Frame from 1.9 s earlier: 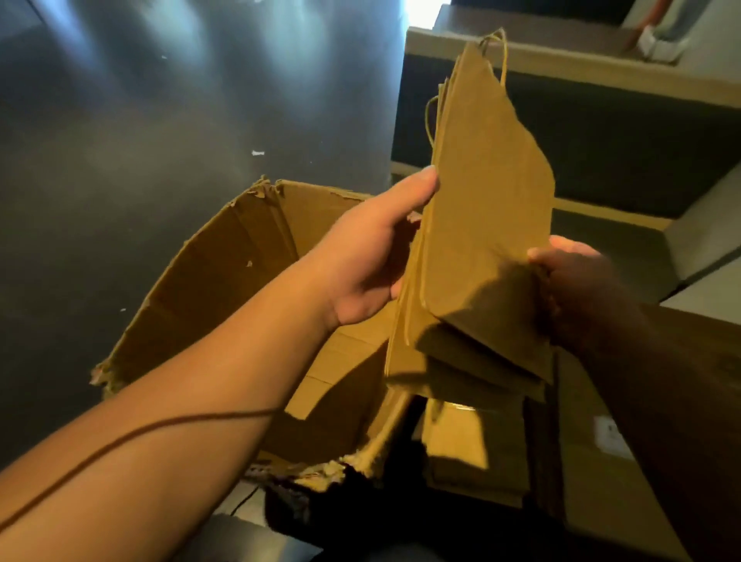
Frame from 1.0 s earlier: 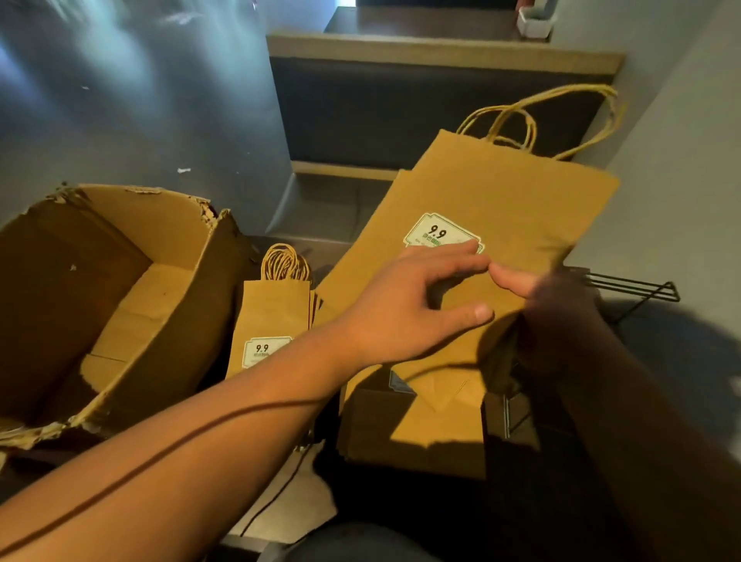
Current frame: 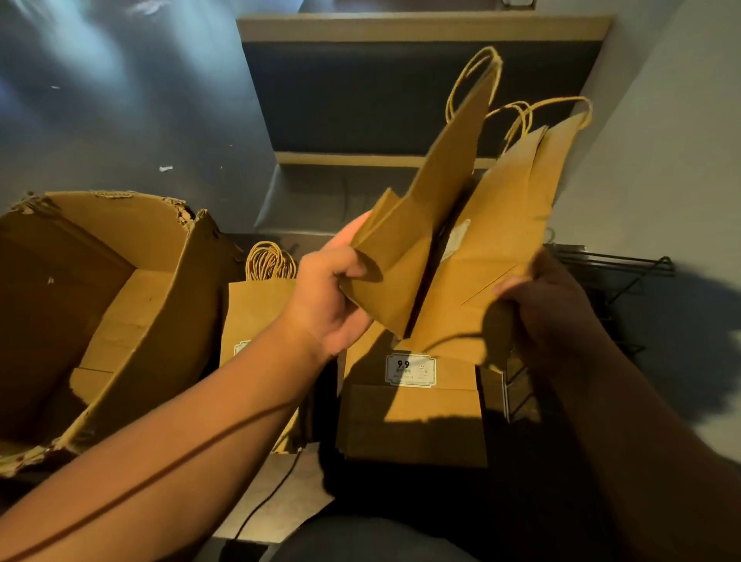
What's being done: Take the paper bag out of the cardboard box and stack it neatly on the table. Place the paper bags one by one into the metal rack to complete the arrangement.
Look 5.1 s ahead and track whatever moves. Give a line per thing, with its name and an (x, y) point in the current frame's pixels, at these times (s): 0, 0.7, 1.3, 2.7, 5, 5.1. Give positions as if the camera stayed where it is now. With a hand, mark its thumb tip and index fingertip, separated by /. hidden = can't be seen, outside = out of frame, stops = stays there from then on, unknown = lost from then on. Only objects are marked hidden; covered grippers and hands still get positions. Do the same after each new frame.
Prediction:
bunch of brown paper bags: (492, 249) (562, 215) (458, 286) (416, 371) (415, 335) (412, 356)
stack of brown paper bags: (411, 400) (411, 400) (411, 400) (411, 400) (432, 275) (428, 282)
left hand: (375, 272)/(411, 221) (355, 400)/(347, 356) (373, 343)/(370, 339) (367, 404)/(350, 366) (380, 371)/(368, 343) (382, 390)/(369, 358)
right hand: (493, 283)/(491, 250) (555, 273)/(562, 241) (506, 288)/(507, 277) (460, 384)/(482, 359) (449, 363)/(450, 333) (454, 376)/(456, 343)

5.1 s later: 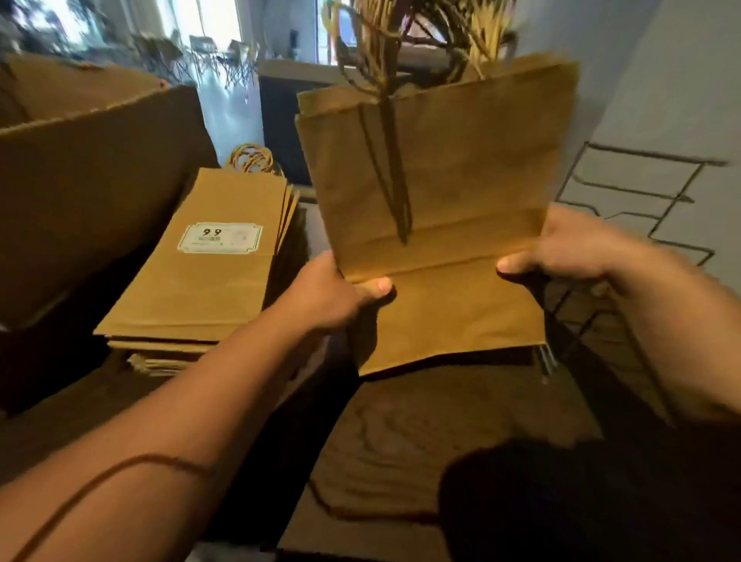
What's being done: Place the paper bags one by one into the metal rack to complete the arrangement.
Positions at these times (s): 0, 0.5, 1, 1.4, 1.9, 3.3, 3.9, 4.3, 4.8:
bunch of brown paper bags: (438, 220) (433, 279) (424, 307) (426, 316) (433, 294) (667, 27) (712, 131) (642, 197) (673, 203)
stack of brown paper bags: (438, 220) (430, 282) (417, 324) (426, 361) stops
left hand: (390, 281)/(372, 254) (364, 281)/(347, 292) (389, 306)/(347, 262) (437, 403)/(453, 374) (426, 372)/(457, 332) (507, 128)/(494, 97) (572, 183)/(567, 172) (541, 234)/(532, 226) (527, 235)/(512, 202)
right hand: (489, 269)/(488, 231) (482, 322)/(485, 312) (474, 308)/(498, 296) (503, 352)/(503, 334) (515, 291)/(506, 312) (695, 132)/(711, 96) (730, 193)/(725, 200) (679, 235)/(674, 241) (651, 215)/(656, 224)

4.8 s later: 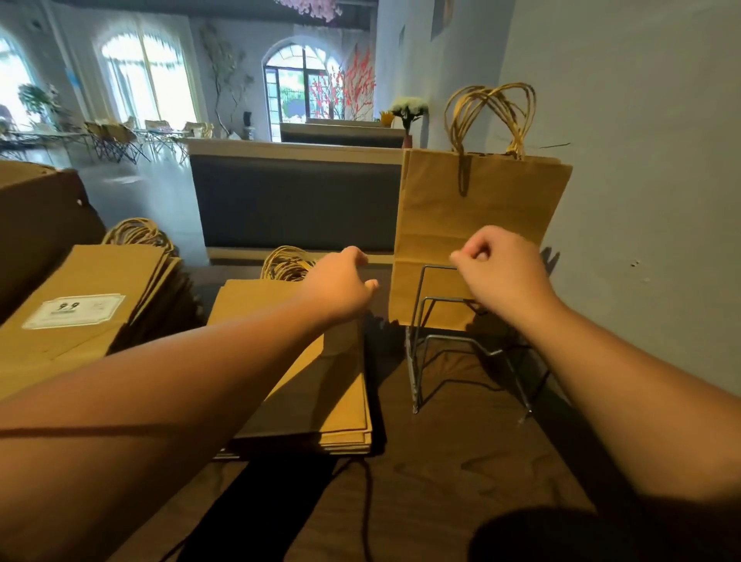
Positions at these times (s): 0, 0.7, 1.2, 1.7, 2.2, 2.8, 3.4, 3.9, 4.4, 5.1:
bunch of brown paper bags: (307, 365) (282, 357) (291, 348) (288, 262) (367, 133) (489, 177) (477, 239) (471, 242) stops
bunch of brown paper bags: hidden hidden hidden (303, 396) (303, 396) (303, 396) (303, 396) (303, 396) (303, 396) (294, 370)
left hand: (376, 277)/(365, 249) (253, 367)/(236, 359) (258, 366)/(236, 334) (201, 296)/(194, 269) (268, 191)/(258, 156) (399, 211)/(409, 188) (400, 277)/(401, 258) (397, 269)/(373, 230) (292, 340)/(284, 320) (250, 376)/(242, 342)
right hand: (454, 250)/(459, 257) (338, 340)/(344, 346) (340, 338)/(338, 330) (355, 295)/(373, 256) (447, 171)/(452, 143) (534, 211)/(546, 191) (529, 265)/(526, 279) (533, 235)/(553, 229) (338, 350)/(343, 337) (331, 345)/(341, 339)

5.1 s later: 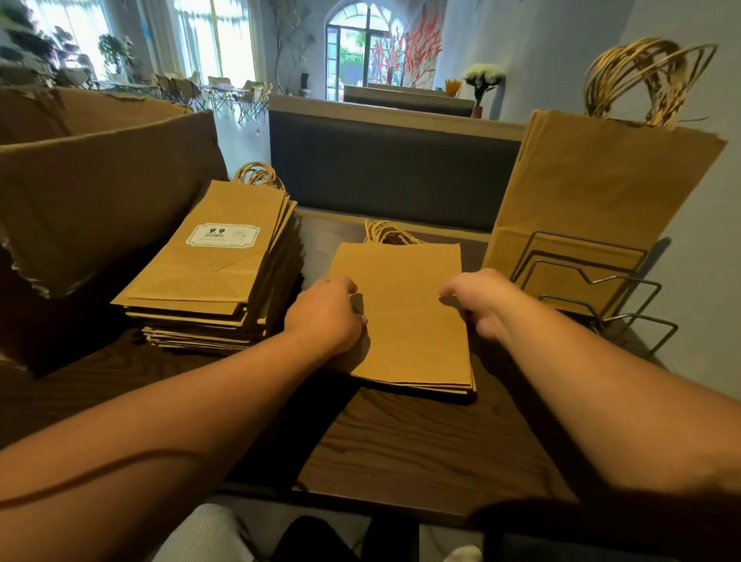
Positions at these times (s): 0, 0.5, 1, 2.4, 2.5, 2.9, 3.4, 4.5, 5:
bunch of brown paper bags: (399, 313) (396, 294) (400, 197) (630, 146) (620, 162) (603, 203) (616, 213) stops
bunch of labelled brown paper bags: hidden hidden (396, 344) (396, 344) (396, 344) (396, 344) (396, 344) (404, 311) (403, 303)
left hand: (364, 312)/(354, 282) (361, 309)/(333, 266) (336, 234)/(328, 217) (527, 182)/(526, 156) (524, 194)/(518, 173) (507, 229)/(504, 221) (494, 232)/(487, 201) (373, 323)/(356, 312) (374, 323)/(356, 298)
right hand: (439, 294)/(446, 290) (442, 278)/(437, 263) (472, 213)/(484, 173) (673, 196)/(713, 164) (666, 211)/(701, 183) (660, 245)/(665, 230) (673, 214)/(702, 193) (455, 298)/(458, 294) (444, 300)/(442, 293)

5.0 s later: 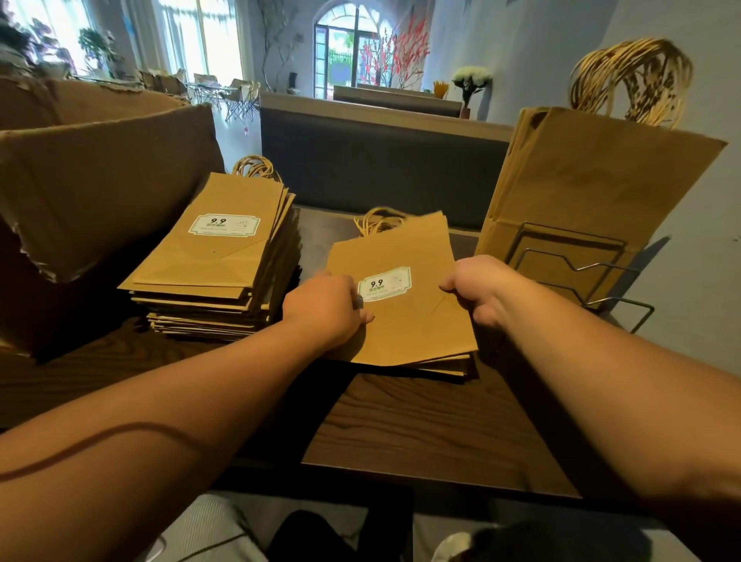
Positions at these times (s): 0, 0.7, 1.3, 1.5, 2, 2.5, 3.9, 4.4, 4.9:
bunch of labelled brown paper bags: (399, 292) (422, 195) (655, 101) (639, 125) (580, 202) (561, 198) (565, 204) stops
bunch of brown paper bags: hidden (397, 320) (397, 320) (397, 320) (397, 320) (397, 320) (397, 320) (397, 320) (378, 297)
left hand: (373, 309)/(355, 286) (347, 257)/(338, 236) (547, 163)/(545, 144) (526, 177)/(522, 170) (486, 255)/(482, 247) (479, 246)/(471, 242) (394, 290)/(385, 276) (367, 316)/(363, 305) (360, 312)/(355, 300)
right hand: (440, 287)/(438, 280) (475, 245)/(477, 226) (678, 161)/(709, 122) (662, 183)/(685, 150) (632, 253)/(616, 256) (622, 249)/(602, 249) (445, 295)/(442, 270) (444, 295)/(440, 302) (438, 281)/(438, 272)

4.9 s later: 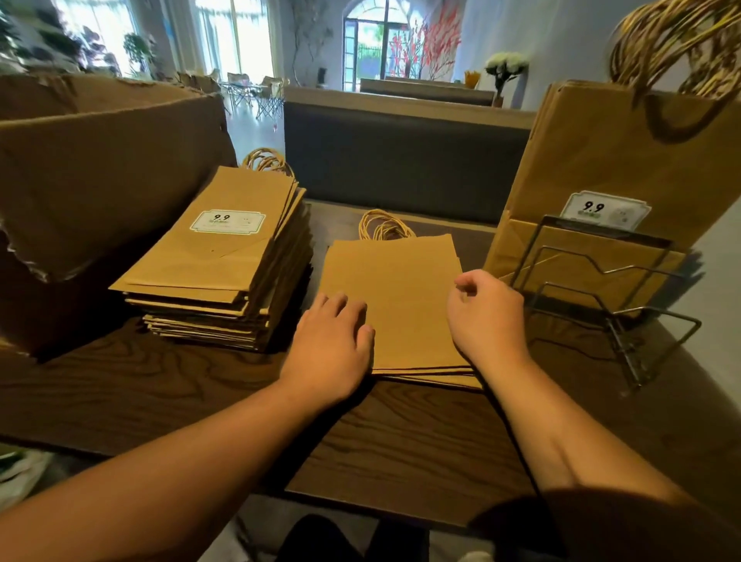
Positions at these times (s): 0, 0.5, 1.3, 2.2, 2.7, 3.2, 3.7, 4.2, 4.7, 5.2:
bunch of brown paper bags: (391, 301) (399, 306) (399, 301) (389, 265) (398, 213) (404, 239) (458, 160) (726, 36) (681, 78) (649, 136)
left hand: (369, 318)/(366, 304) (370, 320)/(366, 300) (368, 320)/(366, 303) (356, 308)/(347, 281) (333, 266)/(284, 221) (337, 287)/(311, 248) (361, 231)/(331, 184) (567, 115)/(566, 47) (553, 146)/(535, 106) (545, 166)/(536, 153)
right hand: (458, 286)/(458, 276) (446, 301)/(447, 288) (456, 286)/(467, 267) (432, 265)/(442, 230) (459, 274)/(511, 201) (465, 310)/(485, 294) (520, 251)/(532, 252) outside (722, 154)/outside (704, 186)/outside

